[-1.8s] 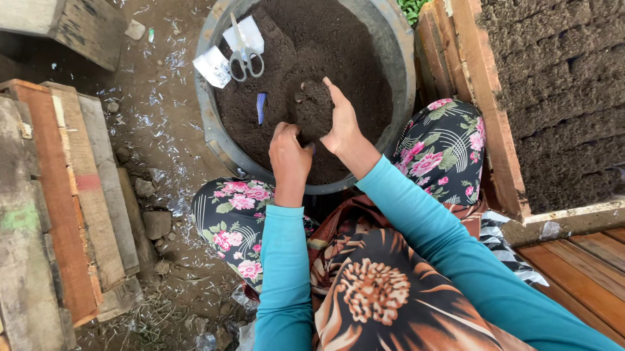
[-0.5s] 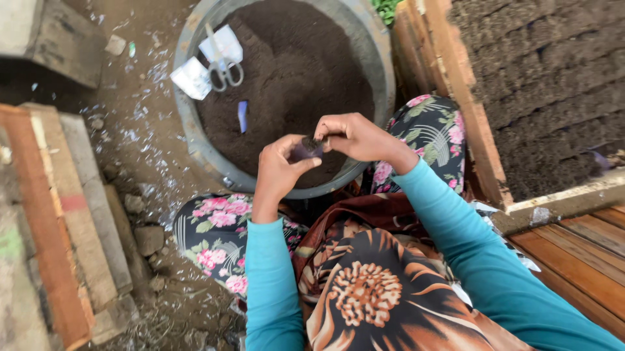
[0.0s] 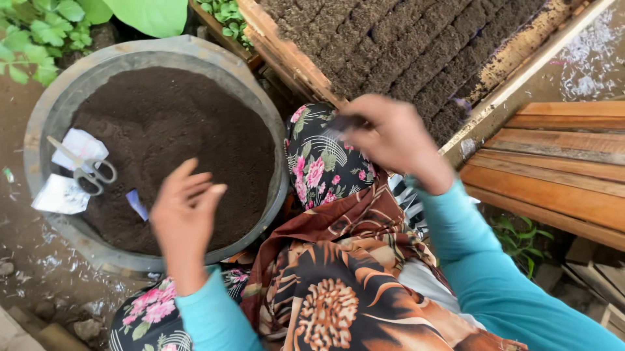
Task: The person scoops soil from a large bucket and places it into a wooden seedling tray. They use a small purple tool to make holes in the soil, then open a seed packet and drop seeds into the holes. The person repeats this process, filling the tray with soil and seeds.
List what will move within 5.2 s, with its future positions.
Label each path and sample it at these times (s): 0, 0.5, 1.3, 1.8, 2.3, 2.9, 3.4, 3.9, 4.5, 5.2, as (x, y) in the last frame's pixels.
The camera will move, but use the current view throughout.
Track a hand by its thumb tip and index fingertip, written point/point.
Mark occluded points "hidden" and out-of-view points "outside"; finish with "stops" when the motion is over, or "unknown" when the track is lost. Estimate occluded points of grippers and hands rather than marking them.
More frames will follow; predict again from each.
small purple plastic seedling bag: (344, 124) (470, 95) hidden hidden hidden hidden hidden hidden hidden hidden
small purple plastic seedling bag: hidden (138, 196) (150, 216) (186, 204) (186, 218) (203, 211) (191, 211) (197, 213) (323, 139) (478, 98)
left hand: (223, 189)/(192, 161) (146, 205)/(137, 201) (146, 223)/(146, 221) (187, 211)/(180, 212) (184, 219)/(179, 210) (202, 208)/(185, 203) (191, 211)/(181, 204) (202, 226)/(182, 207) (233, 193)/(205, 160) (146, 206)/(142, 209)
right hand: (342, 140)/(338, 118) (479, 102)/(473, 90) (183, 200)/(170, 196) (231, 154)/(232, 140) (205, 164)/(208, 160) (166, 150)/(160, 158) (200, 200)/(196, 204) (211, 196)/(203, 203) (318, 155)/(314, 133) (489, 99)/(470, 95)

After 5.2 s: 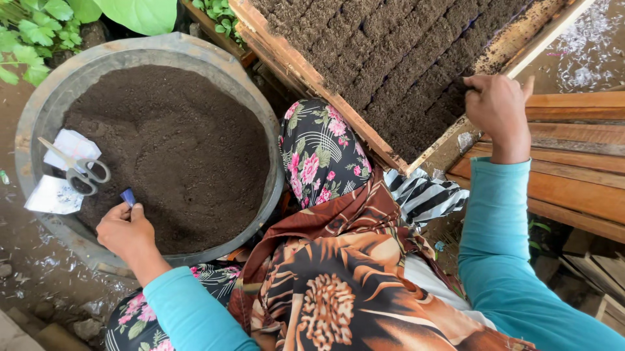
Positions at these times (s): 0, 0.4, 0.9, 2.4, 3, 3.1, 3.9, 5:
small purple plastic seedling bag: (128, 198) (126, 208) (172, 206) (182, 211) (183, 202) (182, 207) (181, 210) (491, 68)
left hand: (137, 205)/(133, 207) (126, 219)/(126, 219) (163, 207)/(170, 208) (184, 209)/(170, 204) (179, 216)/(160, 202) (198, 218)/(166, 199) (198, 207)/(188, 195) (138, 207)/(119, 205)
right hand: (481, 91)/(461, 87) (336, 94)/(333, 73) (174, 204)/(171, 200) (155, 172)/(143, 179) (197, 192)/(190, 194) (195, 189)/(188, 196) (183, 201)/(171, 199) (493, 74)/(502, 63)

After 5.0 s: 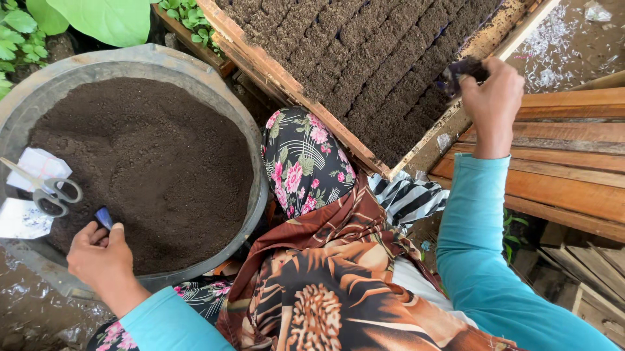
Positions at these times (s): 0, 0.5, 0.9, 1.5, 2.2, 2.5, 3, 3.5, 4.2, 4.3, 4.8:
small purple plastic seedling bag: (465, 73) (442, 94) hidden hidden hidden hidden hidden hidden hidden hidden hidden
small purple plastic seedling bag: hidden (102, 226) (106, 228) (149, 223) (160, 222) (166, 234) (155, 229) (168, 230) (164, 226) stops
left hand: (117, 225)/(96, 224) (114, 230)/(104, 236) (100, 241)/(101, 242) (139, 237)/(137, 232) (154, 230)/(148, 229) (160, 235)/(152, 228) (157, 233)/(143, 227) (174, 224)/(164, 228) (161, 241)/(140, 222) (171, 234)/(155, 221) (183, 225)/(169, 215)
right hand: (467, 79)/(475, 68) (446, 97)/(441, 79) (269, 120)/(260, 108) (167, 212)/(158, 198) (217, 153)/(220, 137) (200, 190)/(213, 175) (147, 170)/(138, 181) (121, 183)/(117, 189) (180, 216)/(170, 215) (182, 211)/(173, 210) (166, 202)/(149, 201)

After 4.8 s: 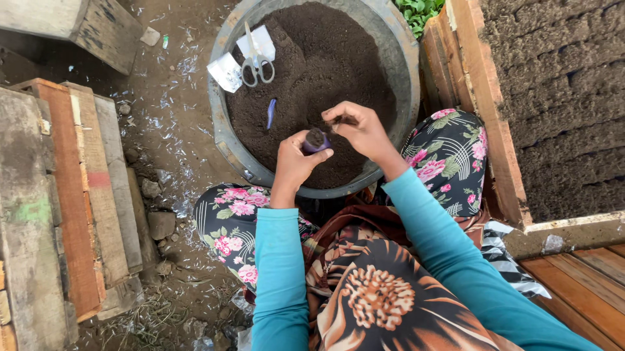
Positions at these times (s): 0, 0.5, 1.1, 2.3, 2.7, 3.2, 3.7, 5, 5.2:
small purple plastic seedling bag: (314, 142) (312, 142) (431, 125) hidden hidden hidden hidden hidden hidden
small purple plastic seedling bag: hidden hidden hidden (292, 111) (319, 125) (321, 121) (315, 134) (312, 136) (321, 137)
left hand: (328, 153)/(323, 138) (322, 149)/(320, 135) (347, 139)/(340, 108) (287, 123)/(288, 121) (308, 127)/(308, 124) (317, 118)/(322, 123) (312, 134)/(312, 126) (315, 141)/(312, 128) (310, 141)/(310, 124)
right hand: (333, 127)/(326, 117) (335, 138)/(329, 131) (428, 134)/(431, 115) (394, 104)/(391, 89) (328, 127)/(329, 108) (323, 124)/(325, 117) (327, 77)/(328, 73) (327, 141)/(320, 139) (330, 135)/(324, 135)

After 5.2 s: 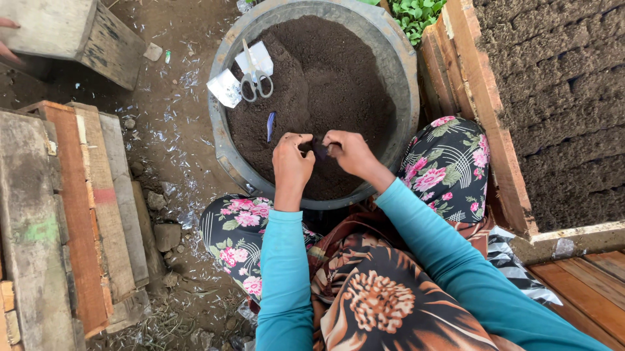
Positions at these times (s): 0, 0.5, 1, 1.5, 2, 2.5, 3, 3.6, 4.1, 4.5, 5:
small purple plastic seedling bag: (320, 149) (345, 155) outside outside hidden hidden hidden hidden hidden hidden hidden
small purple plastic seedling bag: hidden hidden hidden (273, 122) (276, 130) (313, 144) (308, 152) (325, 154) (317, 145) (326, 149) (378, 151)
left hand: (310, 153)/(310, 137) (362, 166)/(343, 124) (275, 128)/(263, 112) (271, 133)/(270, 134) (268, 138)/(275, 134) (309, 137)/(312, 140) (305, 147)/(305, 139) (321, 152)/(312, 140) (319, 151)/(313, 139) (315, 153)/(315, 137) (379, 167)/(369, 116)
right hand: (329, 146)/(324, 146) (356, 165)/(351, 127) outside outside (487, 109)/(489, 97) (317, 139)/(317, 138) (335, 121)/(333, 123) (338, 92)/(325, 96) (327, 137)/(320, 134) (336, 146)/(329, 144) (382, 161)/(380, 135)

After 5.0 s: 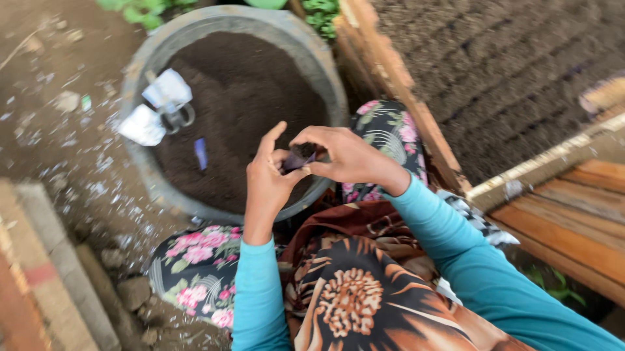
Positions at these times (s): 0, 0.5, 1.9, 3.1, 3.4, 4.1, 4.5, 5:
small purple plastic seedling bag: (298, 158) (621, 90) hidden hidden hidden hidden hidden hidden
left hand: (306, 172)/(282, 125) (205, 154)/(184, 146) (238, 158)/(243, 164) (254, 171)/(242, 162) (254, 169)/(244, 161) (262, 182)/(246, 155) (254, 172)/(245, 164) (248, 170)/(240, 156)
right hand: (302, 167)/(293, 142) (619, 95)/outside (245, 162)/(245, 159) (247, 108)/(233, 115) (239, 116)/(229, 115) (273, 166)/(270, 163) (253, 180)/(235, 160) (264, 174)/(261, 159)

